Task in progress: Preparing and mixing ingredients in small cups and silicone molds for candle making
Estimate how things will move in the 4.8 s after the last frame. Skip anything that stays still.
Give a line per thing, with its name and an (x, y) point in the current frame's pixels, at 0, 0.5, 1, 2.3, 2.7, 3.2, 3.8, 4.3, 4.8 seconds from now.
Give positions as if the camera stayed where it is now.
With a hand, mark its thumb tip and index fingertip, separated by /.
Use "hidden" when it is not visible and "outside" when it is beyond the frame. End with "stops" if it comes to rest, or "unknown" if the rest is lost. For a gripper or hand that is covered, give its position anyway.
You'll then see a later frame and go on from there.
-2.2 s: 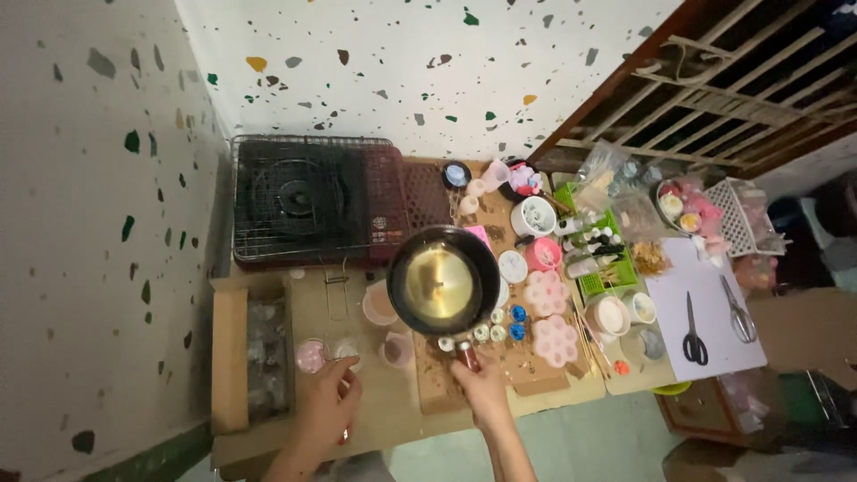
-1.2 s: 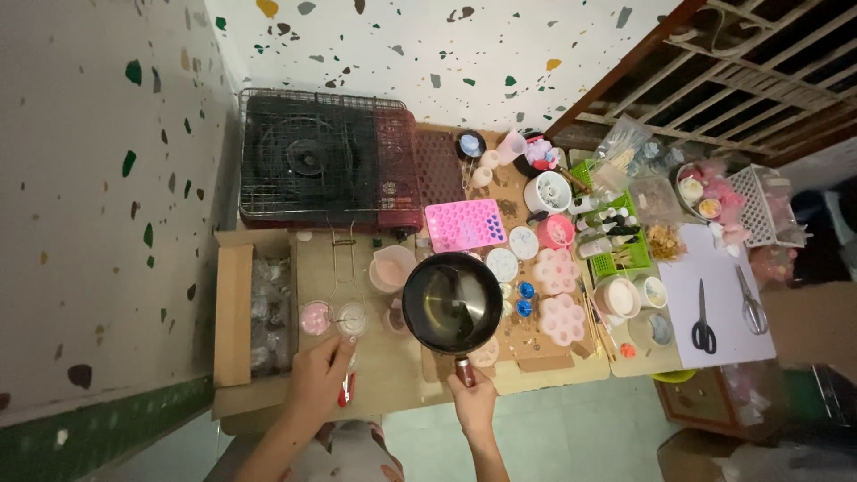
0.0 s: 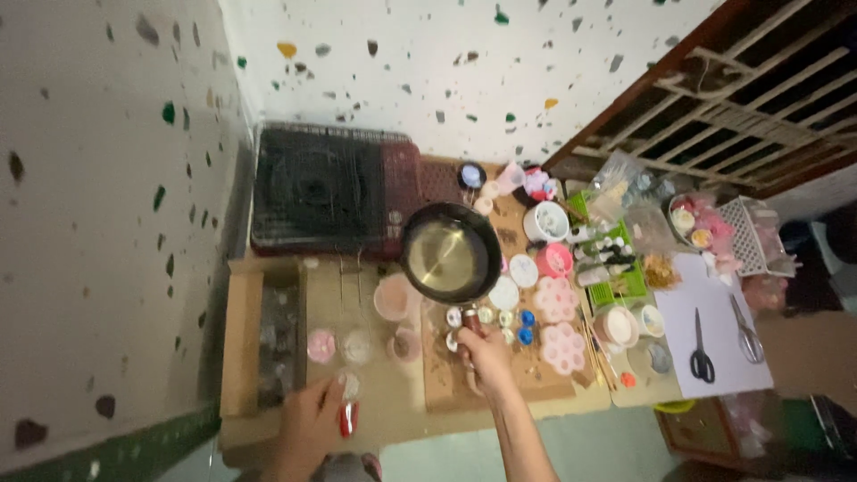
black saucepan with wooden handle: (450, 253) (327, 190) (330, 186) hidden (325, 178) stops
small red pigment bottle: hidden hidden hidden hidden (605, 301) (500, 395) (392, 381) (374, 370) (393, 357)
small white bottle cap: hidden hidden hidden hidden (620, 299) (525, 392) hidden hidden (456, 374)
thin metal spatula: hidden hidden hidden hidden hidden (403, 338) (403, 338) (409, 338) (447, 344)
right hand: (461, 334)/(460, 336) (343, 258)/(349, 258) (339, 247)/(338, 266) (618, 259)/(621, 254) (630, 300)/(629, 301) (537, 408)/(526, 361) (453, 382)/(449, 363) (403, 342)/(402, 328) (454, 352)/(451, 342)

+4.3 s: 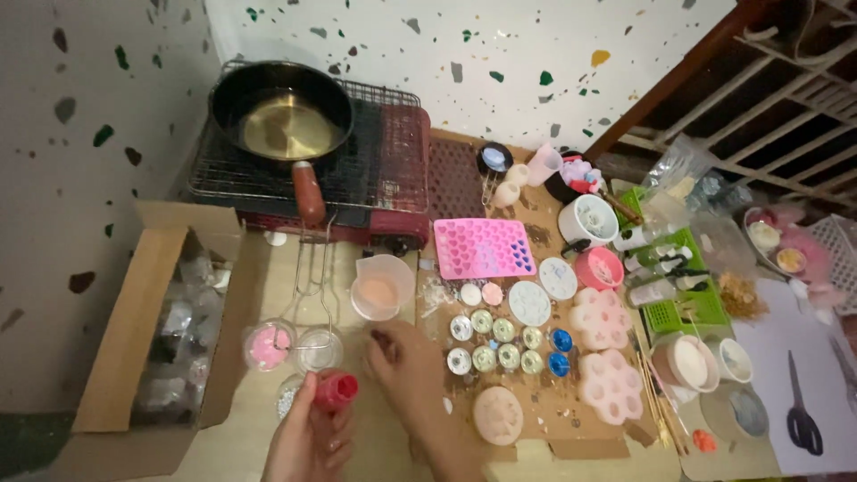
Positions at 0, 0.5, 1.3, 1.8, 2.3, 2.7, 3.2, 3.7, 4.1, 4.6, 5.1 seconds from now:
small red pigment bottle: (335, 391) (359, 372) (379, 373) (389, 380) (378, 374) (377, 372) (375, 373) (375, 375) (372, 374) stops
thin metal spatula: (384, 345) (440, 361) (460, 383) (452, 379) (456, 380) (462, 380) (445, 382) (463, 378) (455, 380) (441, 382) (463, 370)
left hand: (310, 379)/(342, 376) (332, 368)/(351, 357) (357, 365)/(371, 355) (365, 365)/(373, 377) (351, 364)/(366, 365) (345, 365)/(360, 364) (348, 364)/(368, 366) (346, 366)/(366, 369) (346, 366)/(368, 369) (343, 366)/(367, 371) (337, 365)/(363, 368)
right hand: (374, 350)/(377, 332) (449, 373)/(447, 359) (499, 387)/(488, 382) (474, 377)/(459, 374) (499, 380)/(487, 377) (506, 379)/(492, 376) (476, 391)/(468, 384) (501, 376)/(488, 374) (487, 389)/(478, 383) (475, 398)/(468, 390) (504, 371)/(490, 368)

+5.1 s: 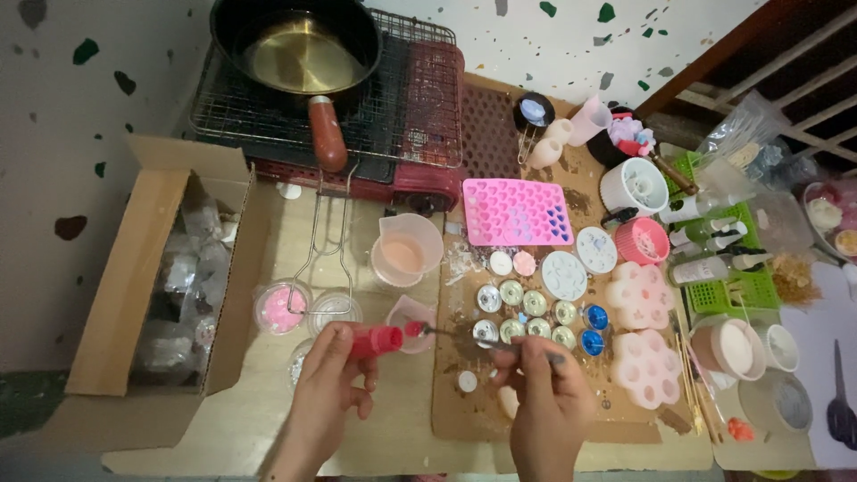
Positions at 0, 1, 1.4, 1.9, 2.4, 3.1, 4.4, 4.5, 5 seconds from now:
small red pigment bottle: (374, 341) (364, 348) (352, 356) (428, 384) (556, 401) (764, 256) hidden hidden hidden
small white bottle cap: (467, 382) (464, 381) (463, 380) (467, 391) (650, 426) hidden hidden hidden hidden
thin metal spatula: (485, 343) (424, 321) (439, 295) stops
clear plastic bottle: (700, 270) (700, 270) (700, 270) (700, 270) (700, 270) (700, 270) (675, 249) (666, 245) outside
left hand: (342, 329)/(370, 333) (334, 342)/(369, 334) (319, 351)/(359, 342) (393, 366)/(413, 361) (502, 383)/(507, 378) (773, 298)/(776, 253) (697, 289)/(696, 278) (693, 297)/(695, 285) outside/(815, 239)
right hand: (532, 347)/(515, 341) (421, 336)/(417, 327) (456, 380)/(470, 378) (477, 421)/(474, 383) (668, 444)/(650, 414) (775, 265)/(777, 263) (633, 268)/(646, 244) (624, 264)/(634, 248) (838, 249)/(832, 228)

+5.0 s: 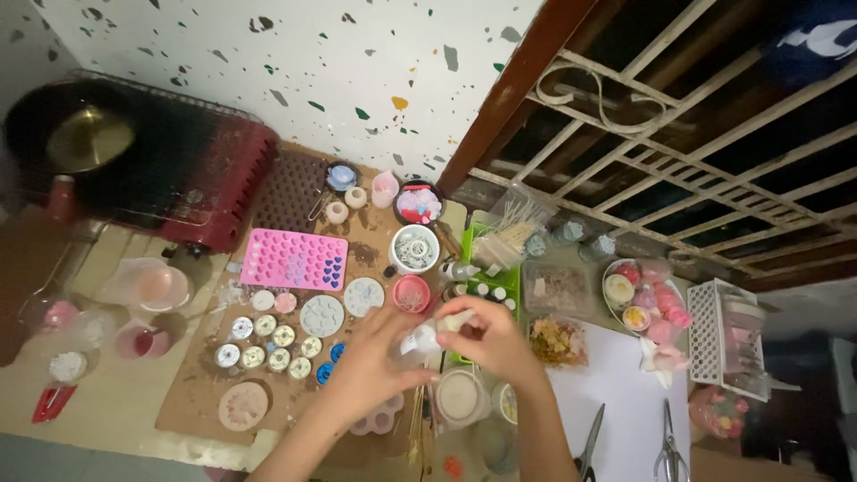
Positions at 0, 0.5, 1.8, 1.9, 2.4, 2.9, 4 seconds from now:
thin metal spatula: (146, 337) (146, 337) (129, 337) (128, 340) (96, 343) (171, 350) (191, 357)
clear plastic bottle: (418, 343) (228, 388) outside outside outside (18, 357) (61, 347)
translucent bottle cap: (453, 323) (321, 342) hidden hidden hidden hidden hidden
left hand: (433, 377)/(419, 327) (267, 406)/(283, 374) (16, 386)/(18, 339) (13, 384)/(15, 342) (8, 387)/(15, 345) (45, 382)/(59, 338) (81, 369)/(100, 340)
right hand: (440, 337)/(437, 319) (341, 341)/(345, 332) (127, 340)/(132, 336) (126, 351)/(133, 343) (86, 365)/(92, 361) (173, 362)/(175, 354) (222, 354)/(211, 353)

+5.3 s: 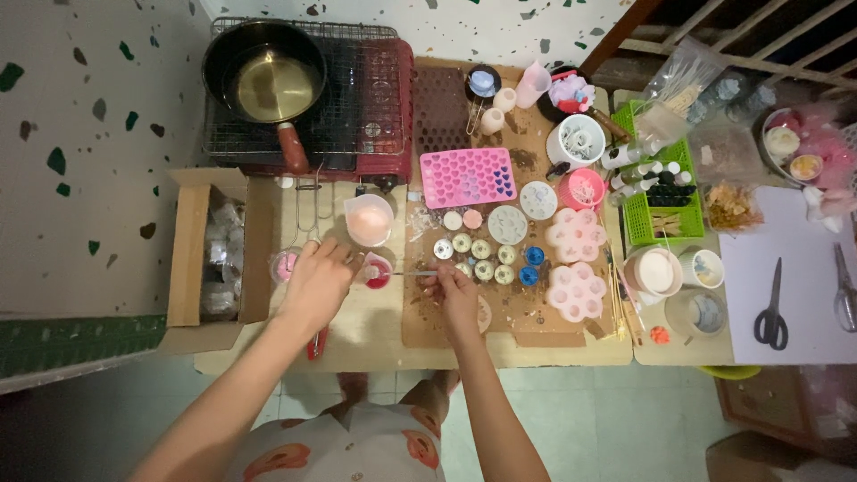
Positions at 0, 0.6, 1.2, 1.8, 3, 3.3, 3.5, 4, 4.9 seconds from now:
thin metal spatula: (416, 273) (412, 270) (388, 275) (383, 269) (422, 271) (420, 272) (420, 273) (419, 273) (407, 267)
clear plastic bottle: (351, 272) (346, 276) (336, 283) (340, 284) (352, 264) (353, 265) (353, 264) (355, 264) (341, 273)
left hand: (349, 271)/(356, 271) (350, 293)/(344, 265) (343, 301)/(334, 268) (344, 305)/(338, 271) (345, 268)/(357, 262) (348, 266)/(356, 264) (349, 263)/(356, 264) (350, 262)/(355, 264) (352, 299)/(347, 260)
right hand: (444, 268)/(434, 266) (441, 272)/(432, 268) (391, 284)/(385, 279) (390, 282)/(382, 278) (445, 268)/(436, 268) (448, 267)/(436, 265) (446, 268)/(436, 267) (445, 270)/(434, 267) (431, 288)/(432, 261)

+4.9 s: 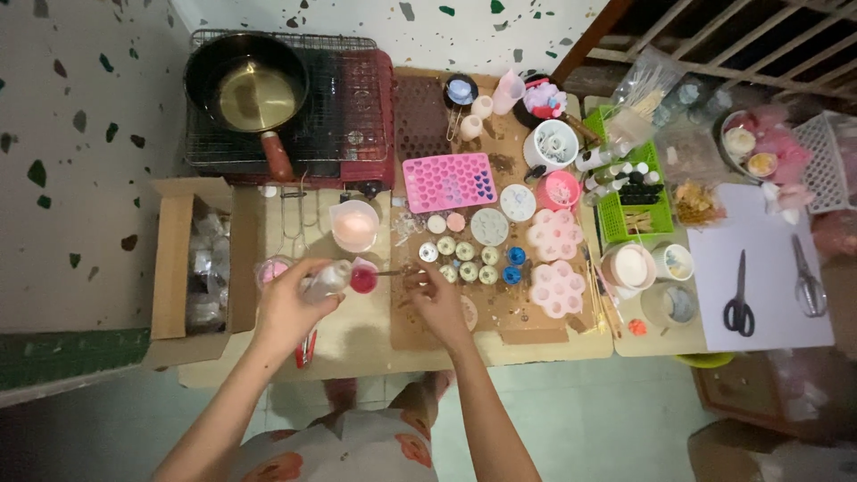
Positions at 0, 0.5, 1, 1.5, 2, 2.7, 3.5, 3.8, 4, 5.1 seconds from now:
thin metal spatula: (391, 273) (387, 277) (387, 277) (387, 277) (387, 277) (387, 277) (376, 281) (367, 280) (372, 268) (422, 216)
small plastic cup for red mixture: (363, 278) (363, 278) (363, 278) (363, 278) (363, 278) (363, 278) (364, 277) (368, 281) (375, 274) (426, 221)
clear plastic bottle: (325, 281) (353, 311) (431, 327) (579, 313) (655, 275) (616, 205) (602, 205) stops
translucent bottle cap: hidden hidden (487, 325) (619, 312) (679, 272) hidden hidden hidden hidden hidden
left hand: (337, 306)/(331, 268) (371, 334)/(361, 288) (428, 356)/(432, 311) (574, 338)/(582, 300) (642, 286)/(654, 258) (478, 272)/(466, 264) (382, 287)/(354, 256) (374, 288)/(365, 267) (392, 283)/(372, 249) (463, 254)/(444, 194)
right hand: (415, 292)/(415, 266) (421, 303)/(430, 300) (487, 338)/(483, 309) (622, 314)/(633, 322) (681, 265)/(675, 267) (616, 207)/(616, 199) (378, 291)/(372, 277) (372, 284)/(368, 279) (382, 272)/(374, 262) (437, 220)/(425, 210)

